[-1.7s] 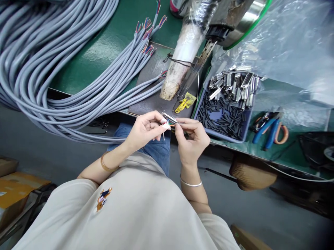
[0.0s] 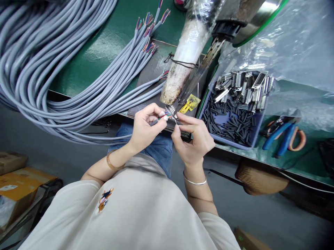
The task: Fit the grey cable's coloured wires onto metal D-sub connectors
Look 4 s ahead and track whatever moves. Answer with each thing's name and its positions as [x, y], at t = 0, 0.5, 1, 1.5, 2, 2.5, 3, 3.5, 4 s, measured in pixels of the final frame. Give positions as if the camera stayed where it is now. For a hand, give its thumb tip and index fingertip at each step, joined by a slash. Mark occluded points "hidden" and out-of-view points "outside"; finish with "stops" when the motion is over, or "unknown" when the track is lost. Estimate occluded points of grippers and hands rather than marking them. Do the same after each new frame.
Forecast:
grey cable with coloured wire ends: [161, 117] [159, 120] [158, 120] [159, 123] [158, 122] [159, 122] [157, 124] [160, 122] [163, 117]
left hand: [170, 119]/[163, 120] [169, 120]/[163, 121] [168, 120]/[163, 122] [168, 123]/[164, 125] [165, 125]/[162, 125] [166, 123]/[162, 123] [165, 124]/[167, 126] [168, 123]/[161, 124] [172, 119]/[163, 119]
right hand: [174, 126]/[174, 129] [176, 124]/[175, 126] [183, 125]/[182, 122] [178, 128]/[178, 126] [189, 138]/[186, 135] [180, 128]/[180, 125] [182, 135]/[180, 136] [190, 134]/[191, 136] [180, 128]/[180, 130]

